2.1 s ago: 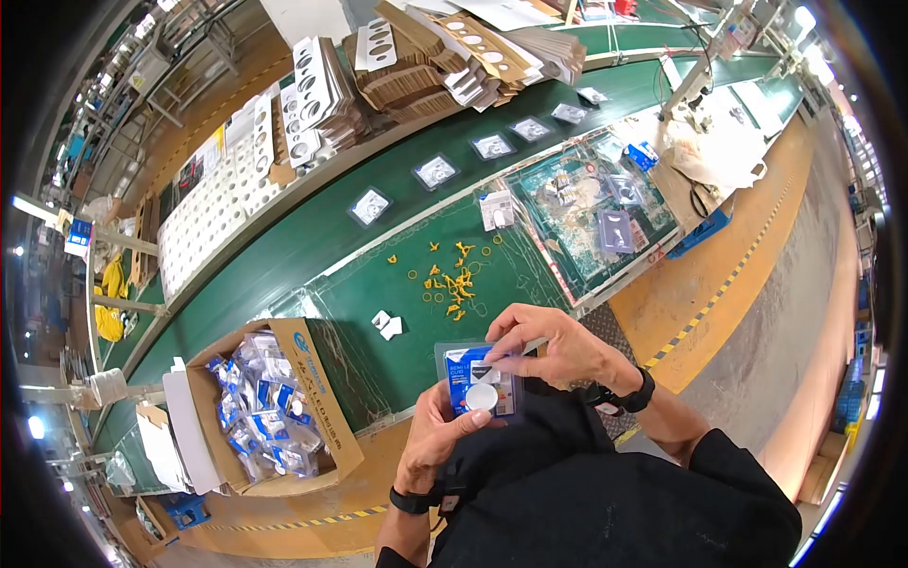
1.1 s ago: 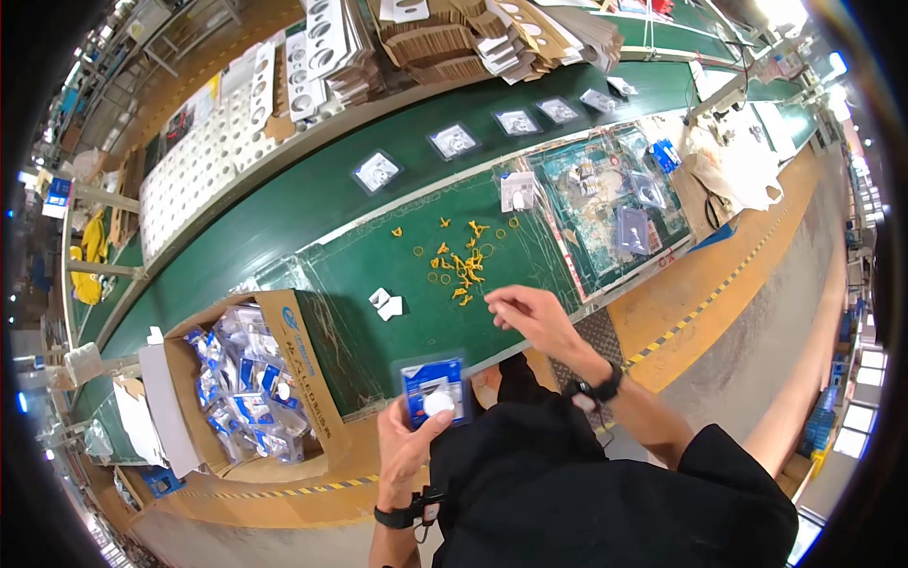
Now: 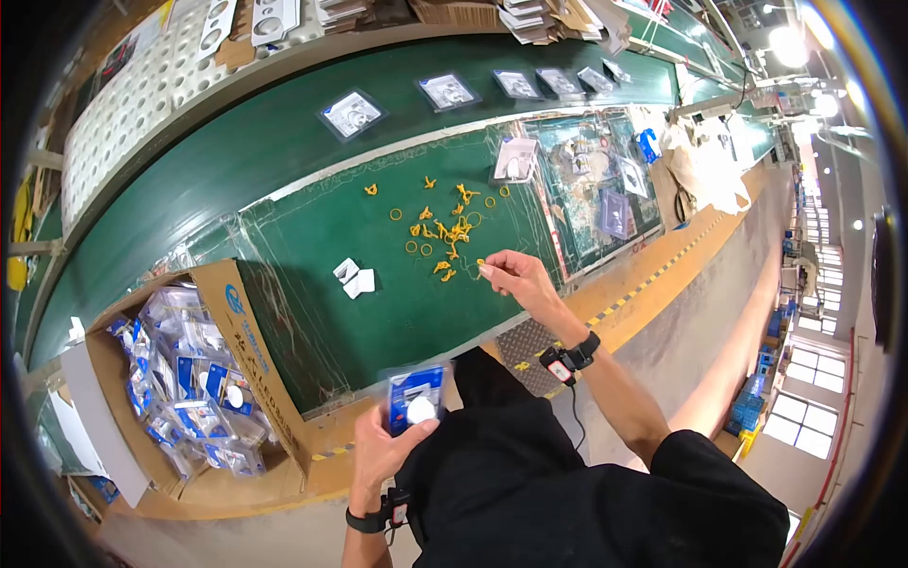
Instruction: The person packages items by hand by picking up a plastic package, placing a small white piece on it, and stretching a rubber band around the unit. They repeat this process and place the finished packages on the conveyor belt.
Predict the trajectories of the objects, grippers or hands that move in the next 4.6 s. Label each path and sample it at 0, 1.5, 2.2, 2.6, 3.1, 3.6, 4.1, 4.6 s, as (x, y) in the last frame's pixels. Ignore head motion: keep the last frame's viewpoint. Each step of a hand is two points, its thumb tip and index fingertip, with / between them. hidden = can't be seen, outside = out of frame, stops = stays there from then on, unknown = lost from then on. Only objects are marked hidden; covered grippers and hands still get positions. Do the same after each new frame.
blue blister package with white disc: (416, 399) (578, 473) (581, 480) (581, 477) (593, 482) (585, 479) (595, 507) (588, 505)
yellow rubber band: (481, 266) (660, 421) (658, 429) (665, 423) (639, 444) (621, 458) (629, 479) (628, 476)
left hand: (434, 423)/(419, 399) (585, 515)/(585, 455) (592, 525)/(587, 460) (594, 517)/(594, 456) (606, 520)/(597, 447) (599, 511)/(582, 450) (598, 533)/(605, 485) (596, 540)/(590, 486)
right hand: (488, 275)/(488, 279) (680, 388)/(661, 417) (682, 409)/(662, 385) (679, 416)/(657, 382) (651, 445)/(631, 411) (632, 458)/(612, 447) (636, 480)/(621, 473) (634, 477)/(625, 467)

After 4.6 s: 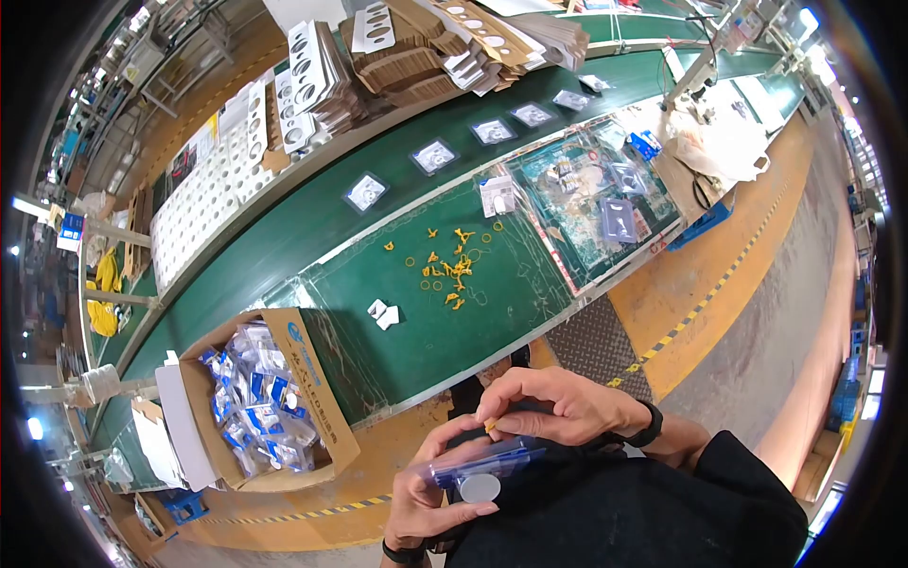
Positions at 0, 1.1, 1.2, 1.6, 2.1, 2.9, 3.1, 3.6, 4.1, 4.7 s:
blue blister package with white disc: (482, 464) (434, 452) (426, 449) (429, 441) (467, 447) (434, 455) (435, 456) (441, 447) (437, 441) (435, 442)
yellow rubber band: (491, 427) (475, 466) (467, 454) (463, 421) (482, 385) (465, 426) (472, 424) (488, 411) (465, 406) (481, 406)
left hand: (497, 511)/(484, 445) (416, 496)/(447, 451) (404, 494)/(436, 443) (413, 488)/(436, 419) (478, 495)/(469, 405) (429, 509)/(446, 431) (430, 509)/(446, 433) (436, 501)/(450, 427) (431, 494)/(445, 420) (437, 495)/(444, 418)
right hand: (504, 433)/(482, 415) (535, 387)/(523, 383) (528, 352)/(516, 345) (485, 414)/(478, 412) (497, 390)/(498, 384) (492, 418)/(475, 409) (495, 415)/(486, 411) (512, 386)/(501, 390) (501, 391)/(491, 394) (489, 421)/(485, 407)

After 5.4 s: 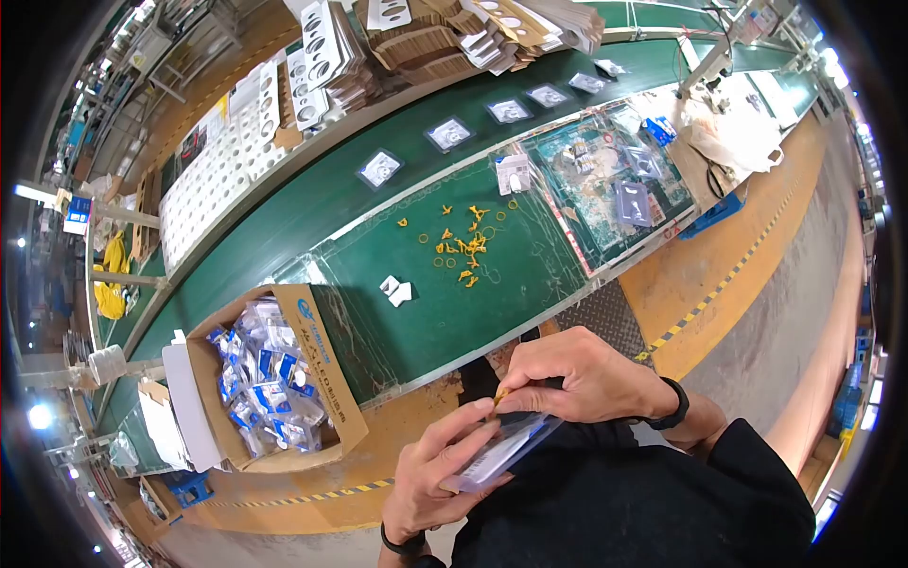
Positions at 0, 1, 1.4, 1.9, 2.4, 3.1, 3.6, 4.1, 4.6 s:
blue blister package with white disc: (502, 450) (501, 463) (497, 459) (496, 469) (481, 453) (411, 338) (401, 337) stops
yellow rubber band: (499, 398) (492, 421) (495, 422) (486, 426) (496, 371) (480, 342) (470, 341) (465, 365) (489, 387)
left hand: (505, 477)/(496, 426) (496, 487)/(491, 440) (494, 486)/(487, 437) (494, 489)/(485, 443) (491, 477)/(473, 431) (418, 340)/(413, 338) (409, 343)/(376, 343) (426, 377)/(427, 359) (482, 398)/(484, 384)
right hand: (506, 408)/(508, 395) (503, 423)/(500, 422) (504, 415)/(501, 404) (505, 435)/(497, 423) (515, 380)/(517, 378) (491, 339)/(497, 341) (482, 339)/(486, 342) (478, 364)/(479, 364) (506, 388)/(502, 385)

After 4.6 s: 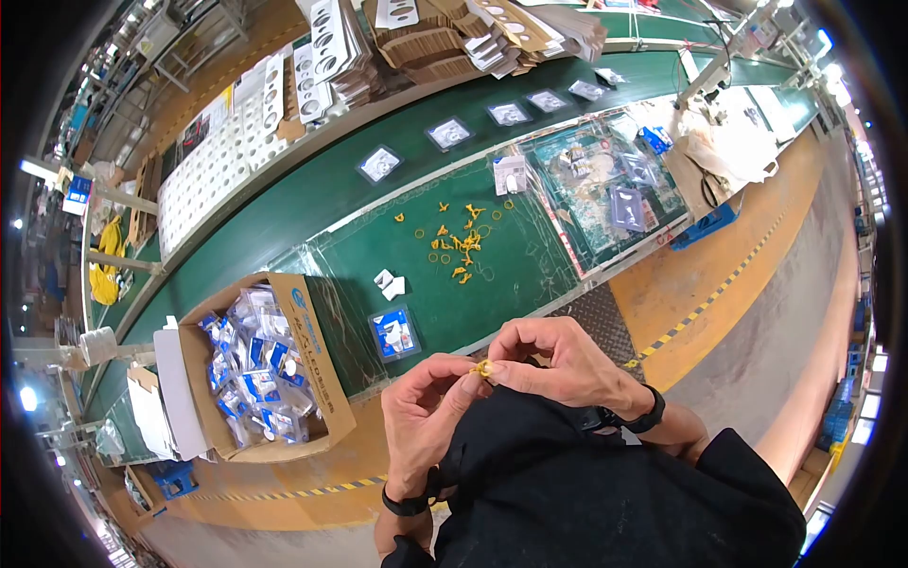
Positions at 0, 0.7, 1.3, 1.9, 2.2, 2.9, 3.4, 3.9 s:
left hand: (474, 380)/(476, 367) (460, 373)/(456, 375) (476, 377)/(465, 369) (455, 366)/(440, 363) (459, 359)/(446, 356) (438, 364)/(411, 346) (471, 372)/(474, 361) (463, 371)/(469, 365)
right hand: (498, 369)/(494, 367) (511, 368)/(504, 367) (501, 375)/(500, 362) (508, 373)/(504, 355) (496, 371)/(498, 357) (502, 368)/(495, 362) (497, 368)/(492, 361) (506, 354)/(499, 348)

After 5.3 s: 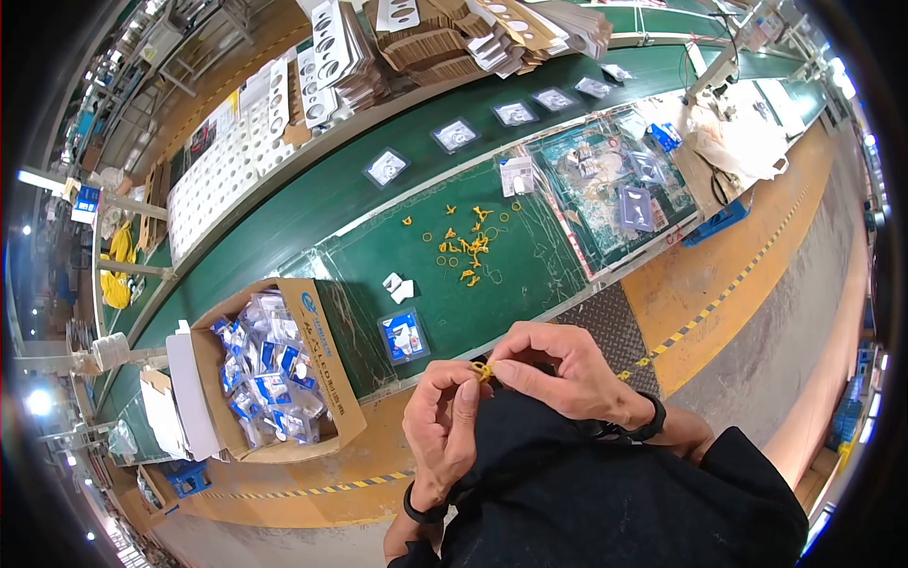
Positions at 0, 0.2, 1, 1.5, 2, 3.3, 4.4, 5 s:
blue blister package with white disc: (403, 337) (403, 337) (403, 337) (403, 337) (403, 337) (394, 331) (498, 412) (512, 425)
yellow rubber band: (482, 371) (473, 368) (481, 367) (487, 376) (480, 367) (433, 323) (569, 344) (614, 354)
left hand: (472, 385)/(473, 379) (463, 384)/(459, 377) (478, 382)/(474, 371) (470, 381)/(471, 372) (457, 381)/(452, 370) (403, 340)/(376, 347) (519, 438)/(490, 401) (531, 455)/(499, 403)
right hand: (503, 373)/(493, 365) (500, 370)/(494, 363) (498, 374)/(497, 364) (502, 364)/(495, 352) (512, 365)/(510, 357) (418, 320)/(428, 313) (541, 354)/(517, 342) (577, 398)/(559, 380)

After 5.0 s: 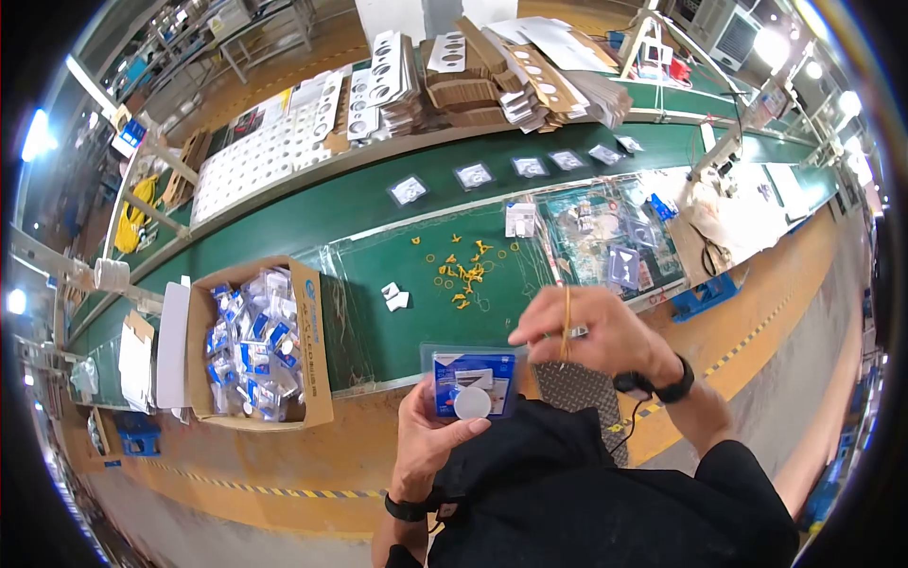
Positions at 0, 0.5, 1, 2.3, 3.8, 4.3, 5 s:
blue blister package with white disc: (472, 383) (455, 382) (430, 362) (409, 351) hidden hidden hidden
yellow rubber band: (566, 324) (533, 349) (511, 317) (497, 360) hidden hidden hidden
clear blister package with blue and white card: (521, 219) (521, 219) (521, 219) (521, 219) (521, 219) (521, 219) (513, 254)
left hand: (486, 424)/(464, 373) (462, 435)/(453, 373) (448, 404)/(432, 358) (411, 374)/(400, 340) (229, 368)/(230, 366) (340, 297)/(340, 290) (534, 252)/(517, 232)
right hand: (531, 361)/(517, 338) (497, 402)/(472, 353) (472, 339)/(460, 323) (599, 319)/(595, 341) (434, 343)/(437, 342) (533, 234)/(546, 222) (532, 224)/(526, 225)

